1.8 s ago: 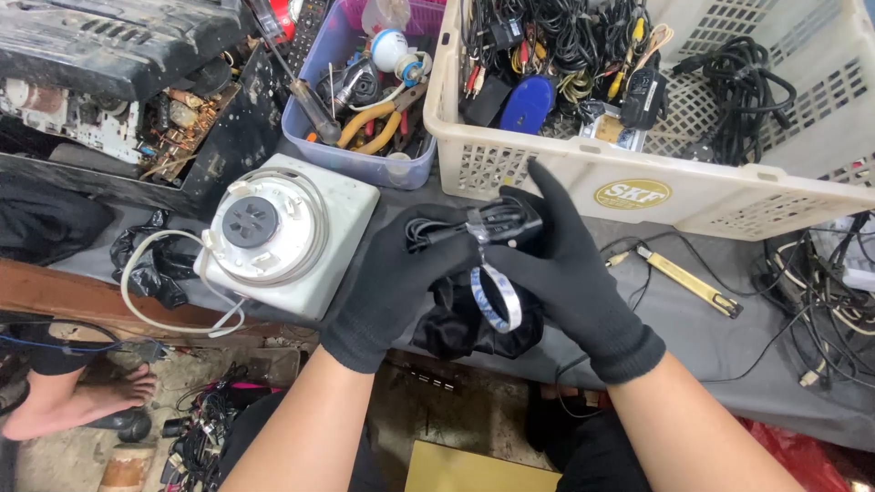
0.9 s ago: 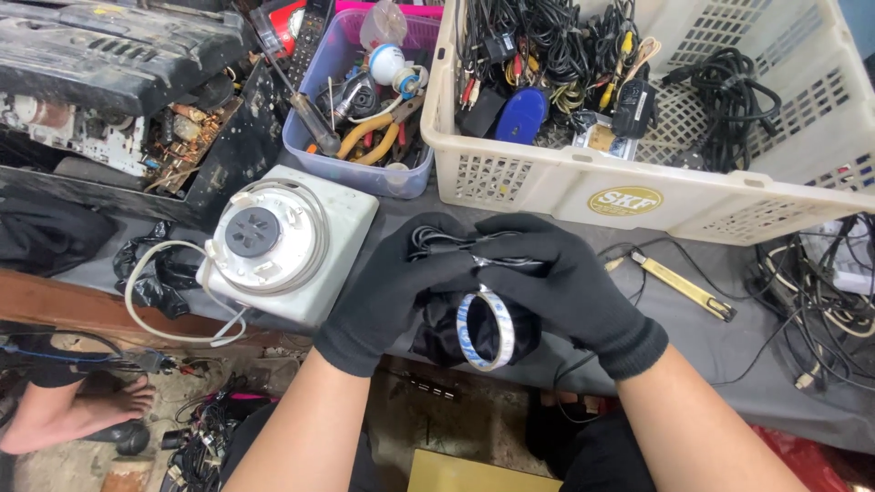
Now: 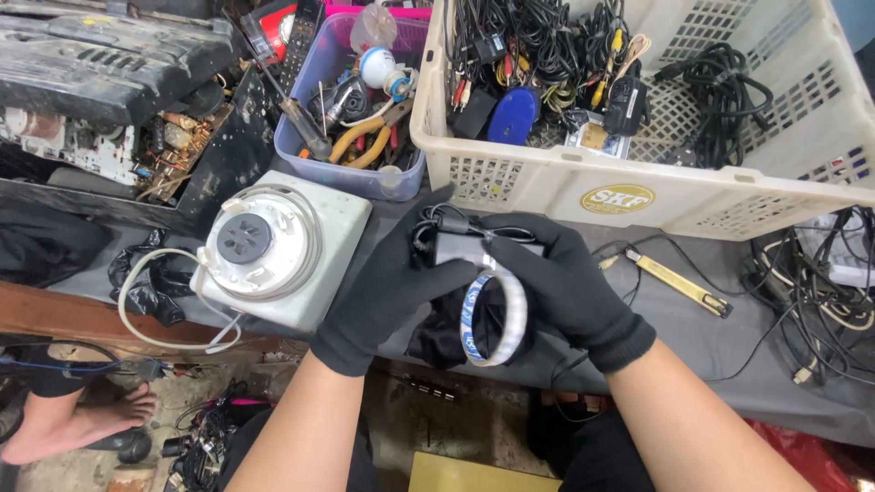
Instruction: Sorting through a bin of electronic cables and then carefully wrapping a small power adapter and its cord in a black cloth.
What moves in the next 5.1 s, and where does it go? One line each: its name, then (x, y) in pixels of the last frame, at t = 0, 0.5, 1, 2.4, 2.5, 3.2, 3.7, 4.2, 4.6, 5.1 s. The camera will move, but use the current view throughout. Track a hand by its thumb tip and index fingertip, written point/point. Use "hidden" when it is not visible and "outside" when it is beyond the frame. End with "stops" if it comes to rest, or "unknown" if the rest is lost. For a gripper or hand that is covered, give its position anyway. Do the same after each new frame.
black power adapter with coiled cord: (479, 243) (469, 261) (460, 270) (693, 130) (690, 130) (682, 134) (682, 136) (692, 133) (680, 139) (670, 140)
blue and white tape roll: (494, 317) (478, 341) (510, 308) (627, 208) (636, 207) (674, 213) (643, 223) stops
yellow utility knife: (677, 282) (677, 282) (677, 282) (677, 282) (677, 282) (677, 282) (677, 282) (655, 272) (613, 266) (652, 254)
left hand: (472, 267)/(448, 184) (462, 250)/(453, 208) (481, 249)/(480, 239) (700, 161)/(700, 95) (695, 156)/(690, 93) (696, 151)/(675, 108) (694, 159)/(670, 109) (686, 160)/(686, 104) (672, 164)/(677, 107) (659, 168)/(668, 109)
right hand: (488, 242)/(480, 222) (471, 287)/(469, 234) (473, 247)/(493, 199) (608, 227)/(646, 203) (614, 221)/(628, 212) (657, 225)/(661, 262) (627, 234)/(606, 250) (682, 265)/(675, 230) (649, 274)/(652, 252) (675, 260)/(675, 243)

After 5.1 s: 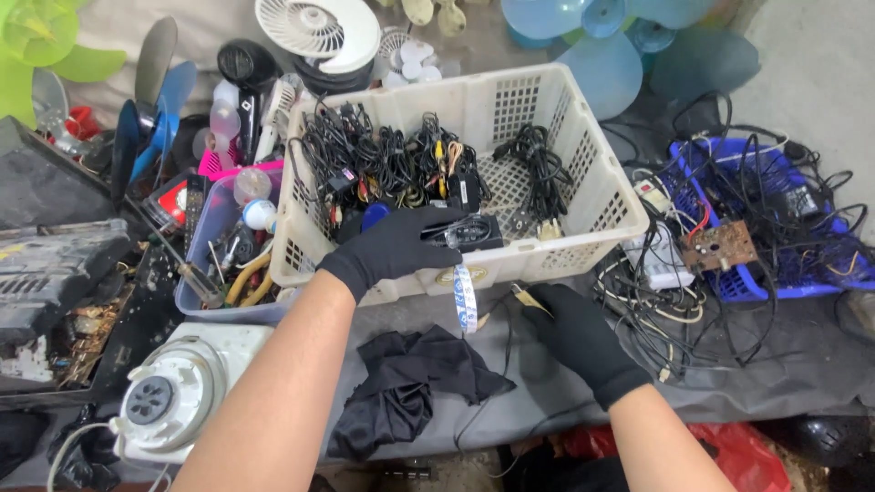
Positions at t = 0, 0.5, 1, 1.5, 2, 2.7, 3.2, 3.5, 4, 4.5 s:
yellow utility knife: (530, 299) (544, 288) (478, 244) (467, 244) (464, 247) (461, 245) (460, 239) (471, 244) (457, 242) hidden
left hand: (458, 257)/(461, 208) (453, 259)/(467, 213) (458, 241)/(456, 214) (450, 233)/(459, 209) (444, 233)/(458, 213) (446, 238)/(457, 219) (443, 234)/(454, 216) (444, 236)/(454, 216) (442, 228)/(455, 209) (441, 225)/(451, 208)
right hand: (523, 310)/(526, 293) (534, 298)/(523, 257) (481, 247)/(473, 239) (471, 244)/(466, 244) (476, 246)/(468, 251) (481, 238)/(478, 232) (475, 236)/(476, 244) (488, 239)/(491, 244) (478, 241)/(468, 248) (496, 237)/(497, 246)

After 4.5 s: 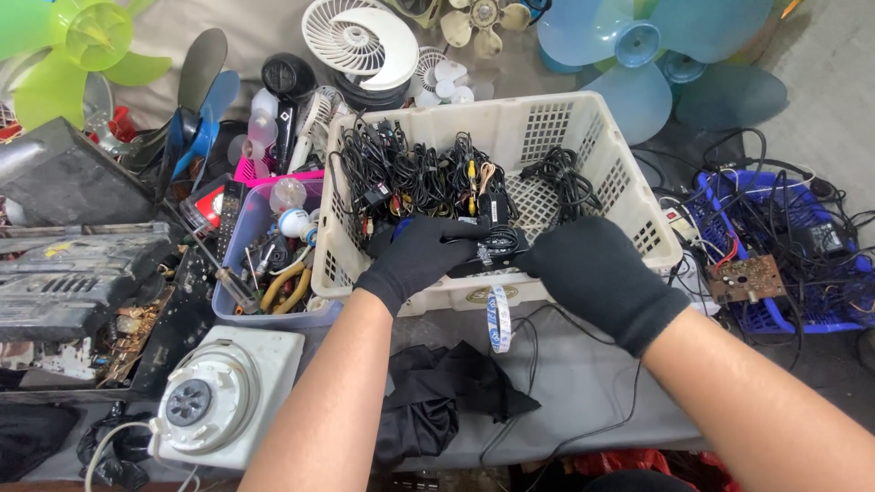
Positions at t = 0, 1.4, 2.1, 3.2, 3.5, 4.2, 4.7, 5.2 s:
black power adapter with coiled cord: (495, 247) (494, 237) (490, 249) (485, 232) (531, 205) (557, 153) (519, 168) (513, 188)
left hand: (481, 247)/(489, 230) (485, 251)/(483, 217) (481, 228)/(478, 221) (477, 256)/(470, 193) (469, 216)/(440, 171) (468, 221)/(458, 213) (466, 217)/(463, 214) (470, 226)/(461, 226)
right hand: (535, 261)/(533, 269) (476, 255)/(511, 196) (483, 263)/(493, 211) (489, 258)/(508, 206) (535, 224)/(568, 189) (550, 157)/(563, 148) (506, 172)/(534, 166) (505, 210)/(516, 194)

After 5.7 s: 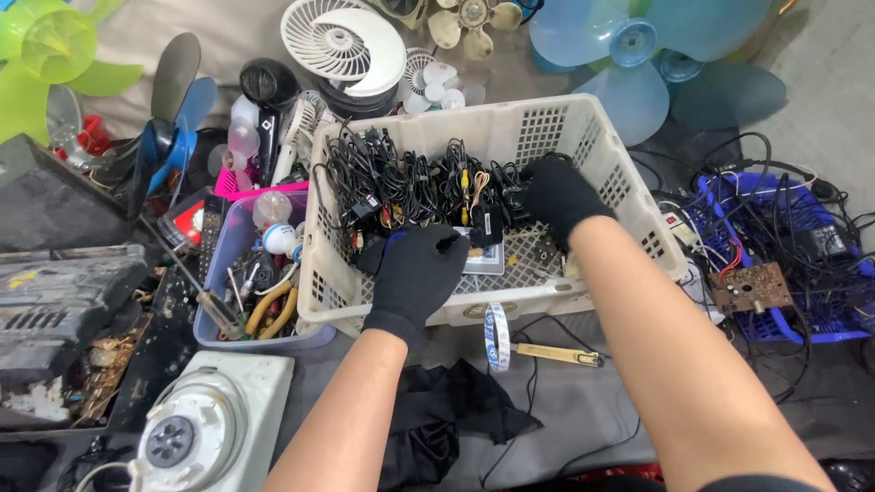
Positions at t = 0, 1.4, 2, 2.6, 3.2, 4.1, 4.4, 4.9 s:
thin black cable with beige plug: (636, 424) (636, 424) (636, 424) (636, 424) (732, 376) (838, 401) (794, 371) (773, 324)
left hand: (469, 242)/(464, 239) (490, 293)/(492, 275) (727, 291)/(776, 275) (661, 361)/(672, 332) (678, 371)/(673, 333) (747, 317)/(729, 276) (692, 349)/(689, 336) (690, 281)/(683, 284)
right hand: (509, 195)/(518, 175) (573, 315)/(569, 289) (678, 342)/(672, 324) (686, 368)/(685, 335) (842, 316)/(818, 305) outside/(848, 326) outside outside/(867, 325)

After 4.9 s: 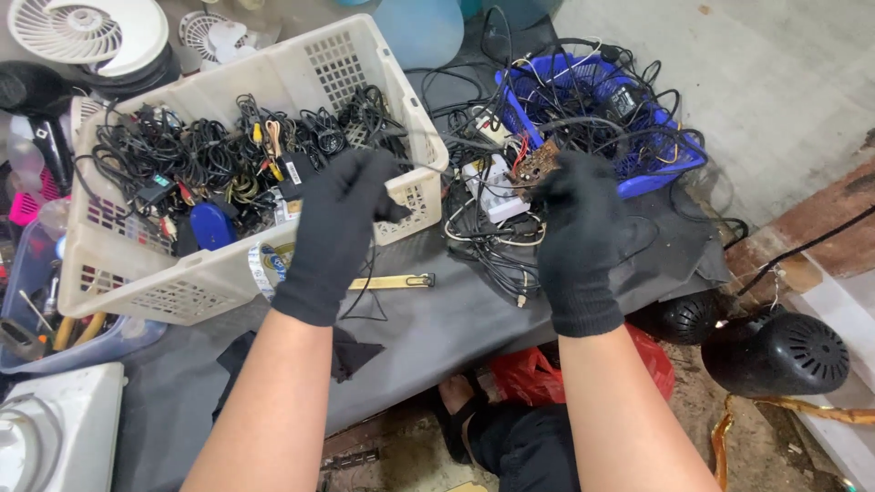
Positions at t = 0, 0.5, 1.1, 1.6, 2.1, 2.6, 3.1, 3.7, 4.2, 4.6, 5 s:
thin black cable with beige plug: (458, 178) (415, 111) (440, 220) (308, 297) (211, 391) (144, 384) (103, 362) (112, 383) (52, 387) (93, 371) (57, 374)
left hand: (383, 159)/(393, 167) (322, 108)/(320, 154) (421, 255)/(416, 265) (287, 348)/(310, 325) (120, 374)/(159, 391) (54, 380)/(72, 374) outside/(21, 327) (160, 415)/(190, 401) (208, 369)/(193, 339) (179, 372)/(146, 330) (173, 363)/(178, 341)
right hand: (575, 167)/(559, 156) (586, 175)/(626, 141) (489, 198)/(468, 231) (317, 342)/(321, 344) (243, 399)/(237, 360) (194, 382)/(218, 363) (187, 364)/(183, 338) (208, 350)/(204, 327) (166, 369)/(152, 344) (217, 333)/(206, 315) (189, 385)/(198, 348)

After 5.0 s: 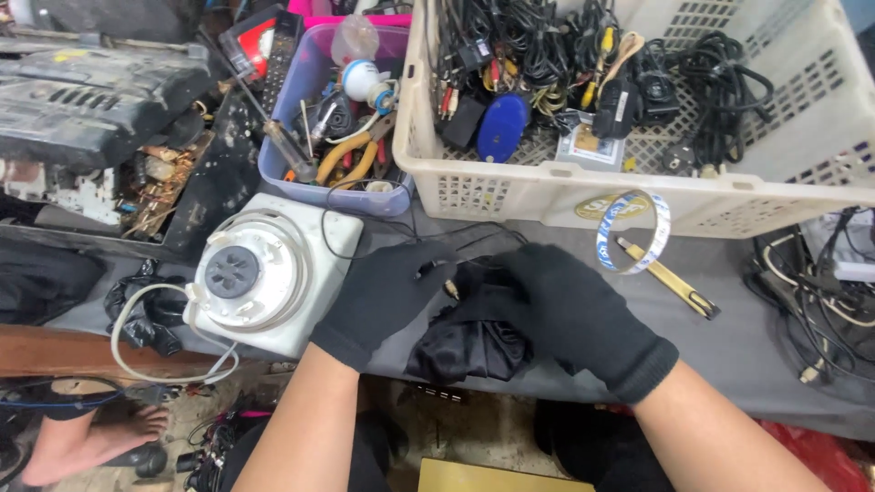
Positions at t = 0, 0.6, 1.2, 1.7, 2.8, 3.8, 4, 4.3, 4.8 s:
black cloth: (479, 332) (517, 324) (462, 315) (524, 310) (552, 341) (564, 341) (546, 338) (549, 324) (526, 302)
thin black cable with beige plug: (417, 235) (427, 257) (427, 257) (427, 257) (418, 248) (413, 248) (419, 254) (420, 246) (390, 227)
left hand: (450, 261)/(453, 238) (489, 307)/(497, 314) (439, 238)/(455, 261) (609, 431)/(590, 413) (449, 272)/(433, 269) (444, 258)/(455, 263) (474, 274)/(478, 270) (492, 277)/(486, 265) (477, 242)/(474, 236)
right hand: (472, 296)/(479, 258) (528, 266)/(518, 253) (509, 349)/(492, 323) (467, 342)/(479, 337) (533, 319)/(525, 326) (525, 276)/(514, 304) (502, 275)/(495, 298) (434, 258)/(434, 271) (449, 253)/(437, 268)

